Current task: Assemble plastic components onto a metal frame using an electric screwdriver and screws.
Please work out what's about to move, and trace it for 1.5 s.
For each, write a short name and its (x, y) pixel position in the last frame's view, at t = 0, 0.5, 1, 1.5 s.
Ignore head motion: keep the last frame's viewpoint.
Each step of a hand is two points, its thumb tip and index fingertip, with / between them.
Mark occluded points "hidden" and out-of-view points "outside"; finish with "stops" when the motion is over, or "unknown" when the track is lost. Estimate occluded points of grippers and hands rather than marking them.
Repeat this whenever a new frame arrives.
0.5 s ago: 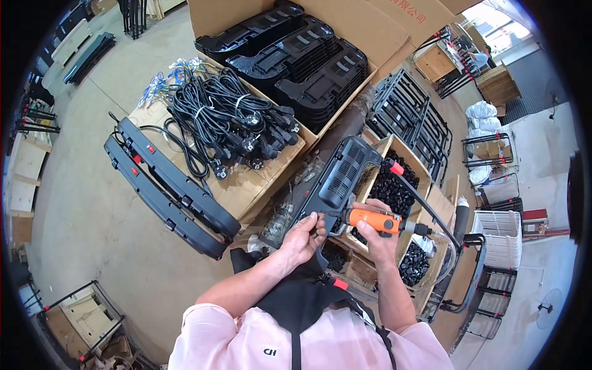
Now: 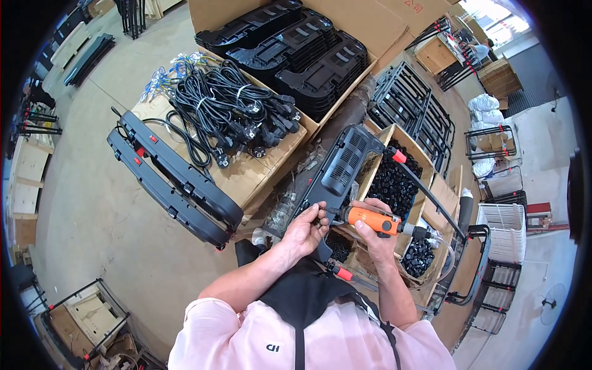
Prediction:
orange electric screwdriver: (377, 221) (357, 209) (347, 201) (350, 201)
small screw: (322, 209) (309, 200) hidden hidden
left hand: (313, 205)/(323, 206) (314, 218)/(325, 223) (316, 222)/(326, 225) (310, 220)/(318, 221)
right hand: (357, 223)/(368, 201) (340, 211)/(349, 192) (329, 207)/(336, 188) (332, 209)/(339, 186)

